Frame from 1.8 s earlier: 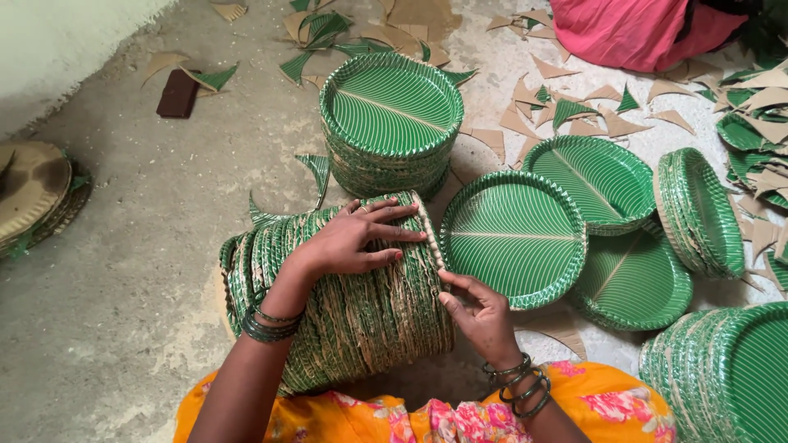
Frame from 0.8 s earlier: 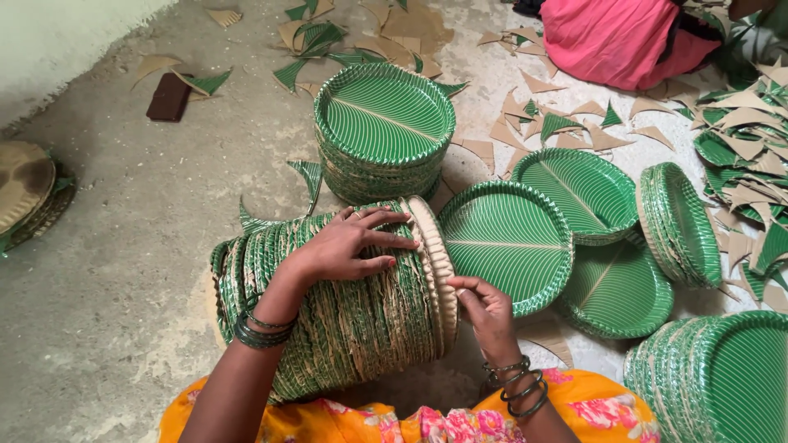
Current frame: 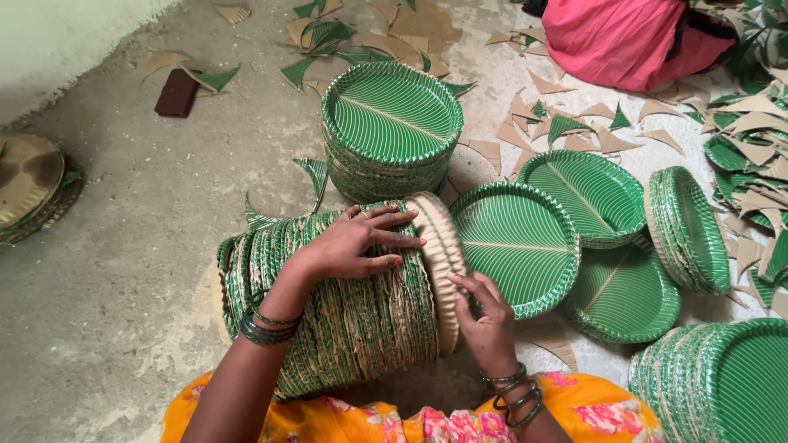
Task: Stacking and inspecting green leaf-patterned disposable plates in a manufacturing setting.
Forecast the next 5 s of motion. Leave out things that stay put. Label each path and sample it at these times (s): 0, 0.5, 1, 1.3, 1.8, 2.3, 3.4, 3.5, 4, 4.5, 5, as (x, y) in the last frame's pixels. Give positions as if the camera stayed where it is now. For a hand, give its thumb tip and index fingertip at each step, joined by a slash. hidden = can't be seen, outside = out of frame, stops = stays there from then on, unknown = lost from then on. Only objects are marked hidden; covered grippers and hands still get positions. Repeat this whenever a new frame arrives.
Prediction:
bunch of green paper plates: (443, 268) (441, 265) (441, 266) (428, 260) (422, 261) (419, 263) (430, 250) (448, 231) (540, 286) (500, 346) outside
left hand: (399, 267)/(420, 247) (399, 268)/(420, 245) (400, 268)/(421, 244) (399, 266)/(420, 243) (400, 264)/(419, 243) (399, 264)/(420, 241) (404, 277)/(424, 262) unknown
right hand: (455, 299)/(452, 275) (458, 296)/(453, 279) (455, 297)/(451, 281) (437, 303)/(439, 283) (439, 301)/(438, 282) (437, 303)/(437, 283) (486, 298)/(498, 280) (507, 297)/(525, 280) (495, 319)/(536, 291) (469, 416)/(484, 376) outside

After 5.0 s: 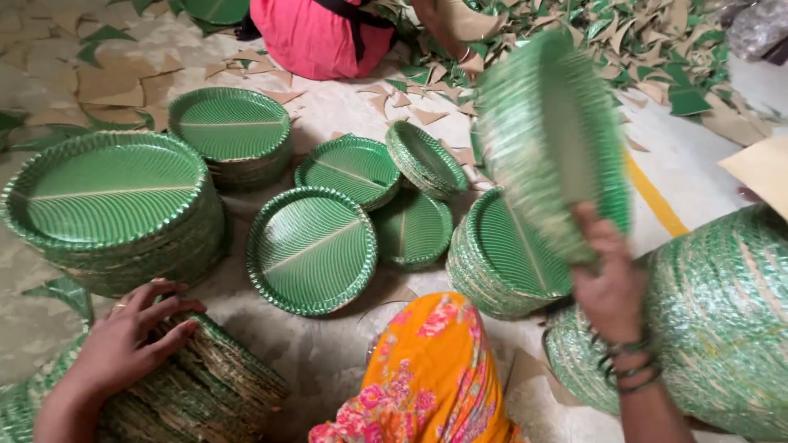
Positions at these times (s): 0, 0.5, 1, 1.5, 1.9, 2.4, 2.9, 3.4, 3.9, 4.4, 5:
bunch of green paper plates: (552, 148) (540, 239) (528, 225) (514, 214) (514, 214) hidden hidden hidden hidden hidden hidden
small stack of green plates: (426, 159) (426, 159) (426, 159) (437, 143) (487, 78) (556, 220) (555, 222) (555, 222) hidden hidden hidden
small stack of green plates: (348, 171) (348, 171) (348, 171) (348, 171) (348, 171) (348, 171) (348, 171) (385, 144) (559, 209) (563, 219) (538, 234)
left hand: (189, 328)/(192, 303) (193, 331)/(194, 309) (190, 329)/(186, 305) (192, 340)/(198, 316) (188, 341)/(195, 316) (190, 334)/(188, 308) (200, 331)/(201, 303) (202, 329)/(210, 304) (212, 329)/(210, 306) (205, 322)/(208, 298) (194, 321)/(196, 295)
right hand: (577, 257)/(590, 242) (534, 295)/(529, 263) (538, 288)/(528, 253) (428, 182)/(443, 149) (508, 167)/(510, 126) (569, 280)/(558, 253) (448, 226)/(435, 192) (421, 177)/(408, 172) (593, 260)/(576, 248) (574, 282)/(550, 244) (368, 270)/(339, 268)

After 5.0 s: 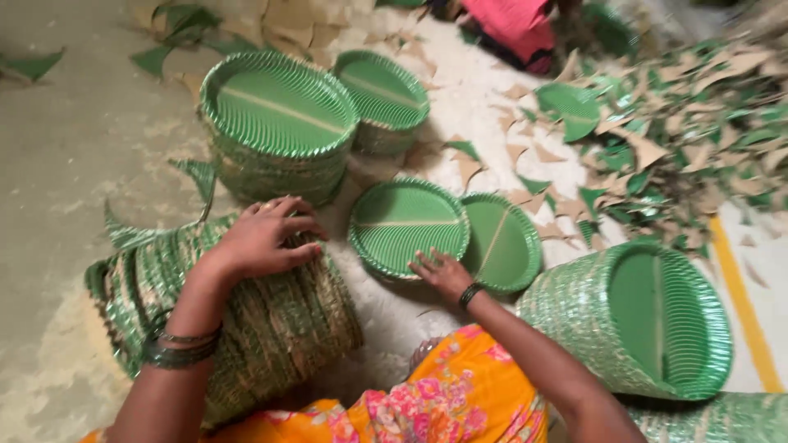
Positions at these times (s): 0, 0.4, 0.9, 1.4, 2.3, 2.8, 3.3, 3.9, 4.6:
small stack of green plates: (409, 228) (701, 203) (676, 293) (684, 297) hidden hidden hidden hidden hidden
small stack of green plates: (500, 242) (500, 242) (500, 242) (497, 226) (732, 270) (683, 314) (676, 321) stops
bunch of green paper plates: hidden hidden hidden hidden hidden hidden hidden (335, 265) (347, 247)
left hand: (314, 253)/(320, 232) (307, 253)/(306, 230) (303, 261)/(304, 241) (315, 256)/(317, 237) (308, 243)/(309, 229) (317, 238)/(320, 220) (328, 237)/(334, 201) (319, 250)/(331, 214) (306, 247)/(300, 215)
right hand: (434, 276)/(410, 262) (676, 297)/(672, 261) (671, 358)/(654, 327) (498, 287)/(491, 253) (703, 349)/(700, 304) (645, 380)/(649, 334) (402, 291)/(398, 269) (364, 297)/(357, 281) (363, 294)/(359, 284)

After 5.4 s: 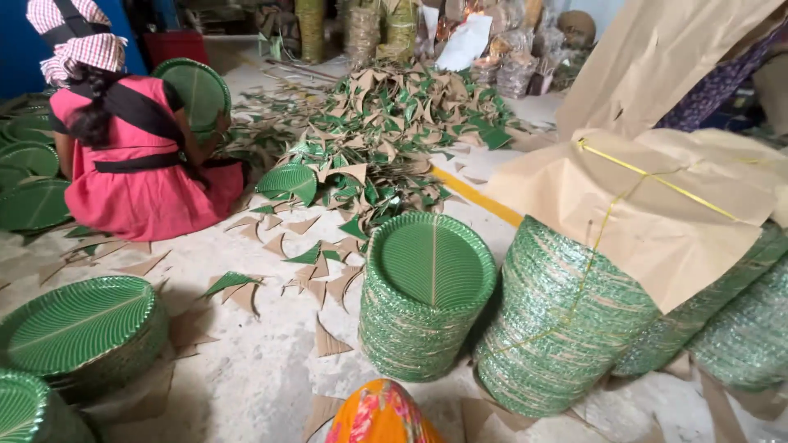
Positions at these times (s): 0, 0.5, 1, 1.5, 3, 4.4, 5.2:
left hand: outside/(185, 424) outside outside outside outside outside outside

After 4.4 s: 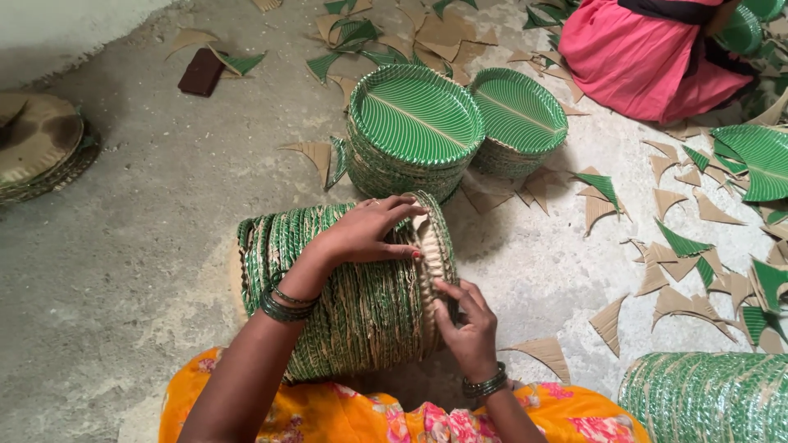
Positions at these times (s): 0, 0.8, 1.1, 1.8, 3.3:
bunch of green paper plates: (436, 261) (443, 261) (447, 259) (433, 258) (475, 244)
left hand: (418, 259)/(425, 210) (416, 261)/(425, 215) (417, 260)/(422, 207) (415, 255)/(417, 203) (411, 263)/(401, 221)
right hand: (435, 305)/(437, 281) (448, 299)/(447, 277) (450, 302)/(448, 277) (419, 313)/(430, 278) (490, 287)/(525, 255)

